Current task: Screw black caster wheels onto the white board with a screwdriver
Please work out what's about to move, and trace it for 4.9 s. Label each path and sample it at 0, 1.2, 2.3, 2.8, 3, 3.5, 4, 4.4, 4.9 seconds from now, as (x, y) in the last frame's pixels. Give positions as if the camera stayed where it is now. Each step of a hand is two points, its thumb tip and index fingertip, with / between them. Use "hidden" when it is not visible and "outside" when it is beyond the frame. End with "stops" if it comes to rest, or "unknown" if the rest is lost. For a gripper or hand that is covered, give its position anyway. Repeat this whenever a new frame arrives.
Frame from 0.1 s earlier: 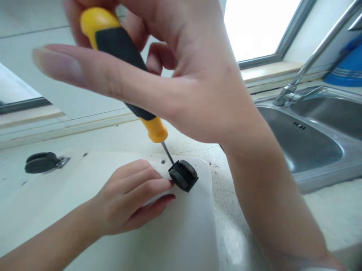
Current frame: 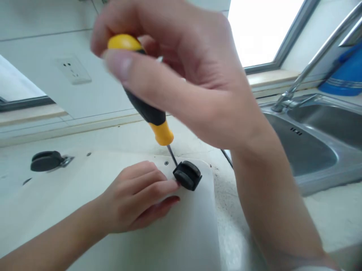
yellow and black screwdriver: (153, 113) (119, 122) (132, 129) (121, 132) (123, 138) (118, 137) (114, 137) (118, 134) (115, 138)
black caster wheel: (187, 175) (166, 179) (168, 180) stops
left hand: (171, 192)/(179, 188) (188, 212)/(198, 174) (189, 214)/(199, 174) stops

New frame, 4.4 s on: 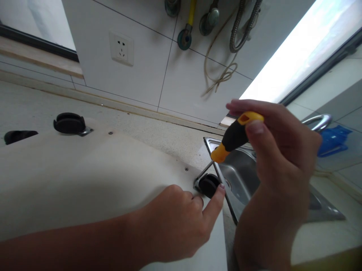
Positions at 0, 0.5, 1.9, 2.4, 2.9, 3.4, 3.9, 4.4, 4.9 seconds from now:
yellow and black screwdriver: (226, 146) (227, 148) (230, 154) (226, 153) (309, 153) (272, 240) (240, 214) (247, 218) (242, 212)
black caster wheel: (209, 185) (209, 185) (209, 185) (209, 184) (205, 177) (206, 153) stops
black caster wheel: (19, 136) (19, 136) (19, 136) (19, 136) (19, 136) (19, 136) (19, 136) (19, 136) (26, 137)
left hand: (205, 217)/(223, 187) (205, 219)/(223, 187) (205, 219)/(222, 187) (205, 218)/(220, 186) (208, 214)/(220, 188) outside outside/(174, 225) (74, 221)/(93, 183) (35, 141)/(39, 133)
right hand: (245, 122)/(240, 106) (238, 135)/(242, 103) (239, 134)/(240, 115) (224, 149)/(237, 118) outside outside/(286, 270) (254, 230)/(250, 230) (264, 239)/(254, 237) (255, 225)/(250, 221)

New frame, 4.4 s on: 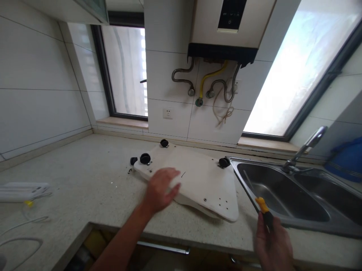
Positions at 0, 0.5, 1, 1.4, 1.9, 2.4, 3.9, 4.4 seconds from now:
yellow and black screwdriver: (262, 205) (263, 208) (261, 205) (262, 206) (262, 207) (262, 208) (274, 213) (273, 258)
black caster wheel: (134, 161) (134, 161) (162, 154) (219, 191) (225, 198) (223, 197) stops
left hand: (177, 178)/(175, 171) (138, 162)/(138, 158) (166, 159)/(166, 144) (215, 199)/(227, 191) (226, 206)/(235, 199) (226, 207)/(232, 195) (127, 173)/(128, 175) (157, 212)/(154, 207)
right hand: (273, 214)/(273, 223) (275, 216)/(272, 215) (277, 213)/(274, 210) (280, 215)/(274, 210) (281, 215)/(274, 209) (281, 215)/(273, 209) (288, 218)/(282, 214) (298, 264)/(292, 257)

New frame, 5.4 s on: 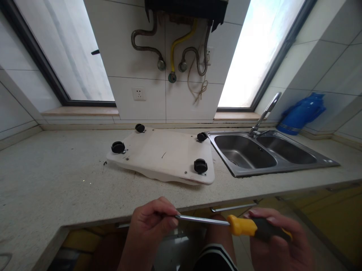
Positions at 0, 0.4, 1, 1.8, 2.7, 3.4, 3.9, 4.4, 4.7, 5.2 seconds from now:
yellow and black screwdriver: (243, 227) (242, 219) (272, 186) (246, 153) (240, 151) (229, 142) (227, 143) (225, 149) stops
small metal screw: (178, 217) (181, 207) (215, 170) (217, 160) (219, 160) (226, 158) (226, 163) (222, 170) (221, 171) (223, 173)
left hand: (179, 216)/(174, 216) (180, 205)/(180, 208) (206, 172)/(204, 157) (200, 172)/(200, 159) (201, 171)/(202, 162) (201, 171)/(199, 162) (202, 169)/(200, 160) stops
right hand: (276, 233)/(270, 225) (277, 229)/(272, 214) (302, 187)/(304, 185) (251, 149)/(261, 136) (239, 150)/(251, 134) (232, 135)/(224, 121) (229, 134)/(219, 118) (218, 137)/(215, 126) (220, 132)/(213, 127) (220, 136)/(209, 119)

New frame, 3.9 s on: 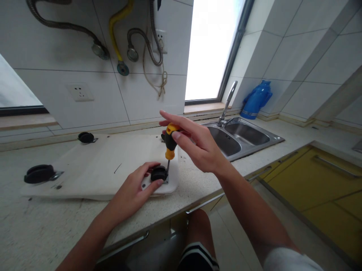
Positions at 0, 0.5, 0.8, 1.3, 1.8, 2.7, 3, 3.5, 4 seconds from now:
yellow and black screwdriver: (170, 148) (169, 157) (169, 156) (166, 156) (168, 158) (168, 160) (169, 158) (168, 157) (169, 161)
small metal screw: (167, 177) (166, 185) (166, 187) (166, 190) (166, 189) hidden hidden hidden hidden
right hand: (171, 137)/(156, 117) (156, 143)/(156, 128) (158, 137)/(155, 129) (158, 141)/(145, 119) (150, 144)/(157, 135) (152, 149)/(150, 138) (156, 146)/(150, 136) (152, 147)/(161, 137) (157, 154)/(148, 133)

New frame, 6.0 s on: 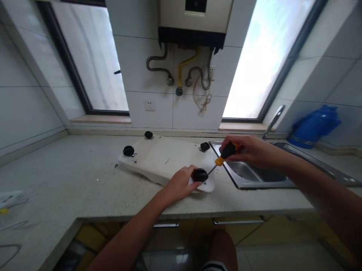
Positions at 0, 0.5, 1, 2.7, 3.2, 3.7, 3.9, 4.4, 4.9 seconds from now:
yellow and black screwdriver: (222, 159) (217, 157) (216, 158) hidden (240, 225) (240, 226) (237, 224) (262, 206) (246, 188)
small metal screw: hidden hidden hidden (174, 197) (184, 202) (187, 204) (188, 199) (211, 184) (206, 181)
left hand: (201, 183)/(200, 173) (202, 183)/(200, 172) (112, 157)/(118, 156) (175, 193)/(174, 196) (183, 198)/(183, 200) (184, 201)/(187, 204) (187, 197)/(187, 198) (199, 177)/(201, 167) (200, 179)/(202, 169)
right hand: (225, 159)/(222, 152) (212, 151)/(222, 153) (218, 153)/(218, 150) unknown

